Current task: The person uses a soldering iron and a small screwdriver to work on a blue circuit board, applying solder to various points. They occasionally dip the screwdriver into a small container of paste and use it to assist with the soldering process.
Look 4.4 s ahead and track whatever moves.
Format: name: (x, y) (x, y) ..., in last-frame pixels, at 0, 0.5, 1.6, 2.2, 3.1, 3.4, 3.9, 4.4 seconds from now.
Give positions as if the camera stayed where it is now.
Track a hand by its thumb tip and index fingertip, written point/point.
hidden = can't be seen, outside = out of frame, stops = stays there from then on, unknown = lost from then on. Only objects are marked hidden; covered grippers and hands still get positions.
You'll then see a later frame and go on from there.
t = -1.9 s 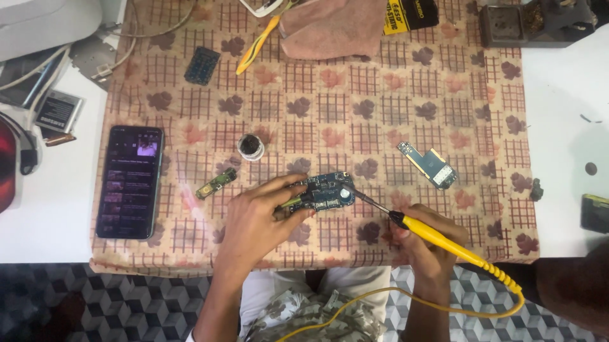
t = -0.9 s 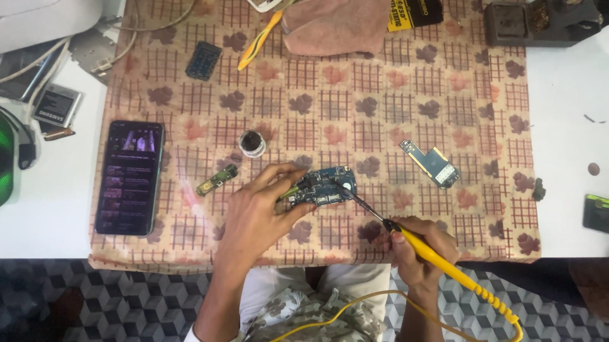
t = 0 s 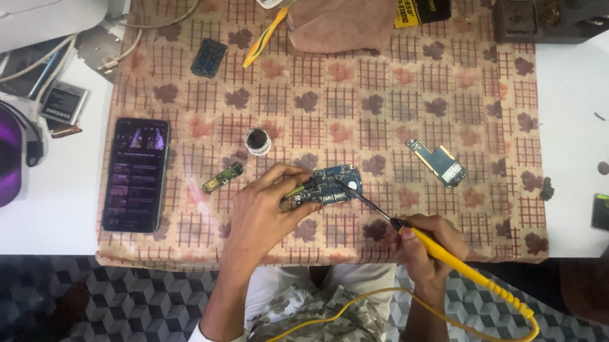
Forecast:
yellow soldering iron: (434, 249) (436, 248) (437, 249) (447, 250) (458, 244) (436, 246) stops
small green and black screwdriver: (295, 191) (294, 190) (294, 190) (293, 191) (289, 179) (300, 199) (306, 206) (307, 206)
left hand: (316, 209)/(307, 179) (318, 209)/(306, 178) (317, 208)/(305, 180) (320, 209)/(307, 165) (315, 194)/(296, 171) (317, 207)/(308, 181) (312, 208)/(313, 192) (313, 208)/(314, 192)
right hand: (407, 225)/(407, 220) (409, 225)/(407, 220) (410, 224)/(408, 223) (419, 224)/(416, 224) (437, 229)/(432, 226) (404, 226)/(407, 217) (402, 226)/(403, 221) (405, 222)/(405, 220)

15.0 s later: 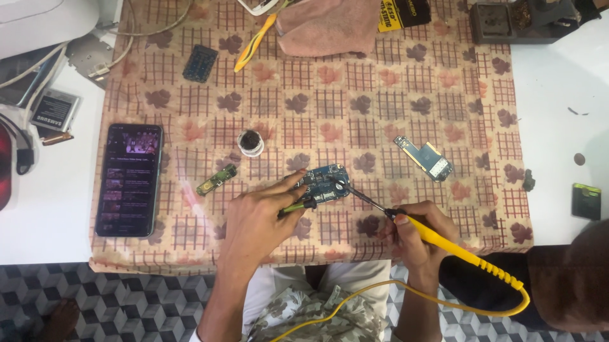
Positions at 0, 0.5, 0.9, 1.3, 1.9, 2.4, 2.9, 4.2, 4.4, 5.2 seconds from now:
yellow soldering iron: (431, 237) (428, 234) (436, 220) (437, 197) (435, 209) (416, 239) (426, 237) (431, 231) (429, 236) (436, 237)
small green and black screwdriver: (293, 207) (292, 207) (293, 209) (293, 208) (293, 209) (295, 210) (294, 211) (292, 211) (283, 204) (302, 187)
left hand: (298, 210)/(302, 193) (298, 210)/(302, 192) (294, 207)/(301, 194) (288, 209)/(302, 195) (295, 209)/(303, 195) (299, 211)/(304, 197) (299, 213)/(304, 197) (298, 213)/(303, 195) (303, 206)/(306, 191) (321, 183)/(324, 179)
right hand: (403, 213)/(400, 215) (401, 212)/(399, 213) (410, 204)/(403, 205) (412, 189)/(406, 194) (409, 197)/(403, 201) (390, 217)/(388, 218) (401, 219)/(396, 219) (404, 215)/(400, 217) (405, 218)/(399, 221) (410, 218)/(404, 222)

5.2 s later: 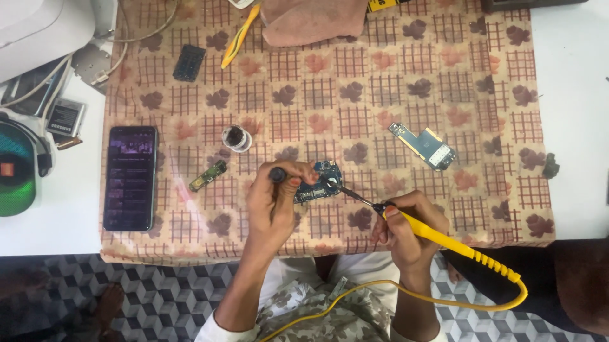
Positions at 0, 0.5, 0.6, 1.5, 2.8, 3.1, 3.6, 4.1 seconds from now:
yellow soldering iron: (424, 231) (427, 230) (426, 229) (423, 229) (429, 229) (433, 217) (440, 223) (435, 229)
small green and black screwdriver: (277, 181) (326, 211) (330, 212) (322, 203) (281, 204) (279, 199) stops
left hand: (298, 177)/(299, 173) (334, 213)/(337, 214) (343, 221)/(341, 219) (342, 234)/(329, 233) (281, 204)/(278, 191) (303, 199)/(284, 167) (299, 203)/(287, 178) (300, 205)/(289, 171)
right hand: (396, 210)/(391, 215) (398, 209)/(394, 212) (399, 209)/(393, 212) (399, 211)/(393, 214) (403, 209)/(398, 213) (404, 203)/(405, 197) (409, 204)/(405, 198) (404, 206)/(401, 206)

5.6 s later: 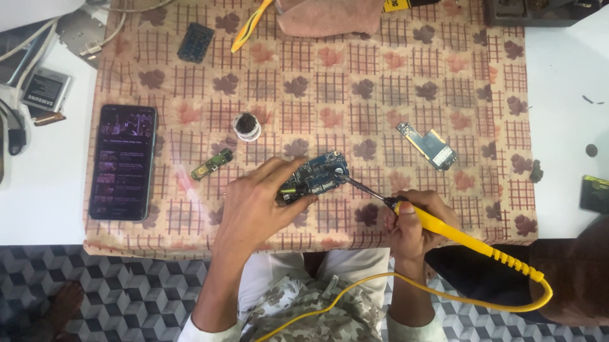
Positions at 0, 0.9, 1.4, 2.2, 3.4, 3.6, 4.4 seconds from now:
left hand: (312, 199)/(302, 159) (313, 202)/(301, 171) (314, 201)/(301, 169) (312, 199)/(305, 166) (312, 200)/(303, 170) stops
right hand: (410, 205)/(402, 201) (396, 205)/(392, 201) (395, 203)/(394, 198) (397, 200)/(392, 198) (397, 207)/(390, 201) stops

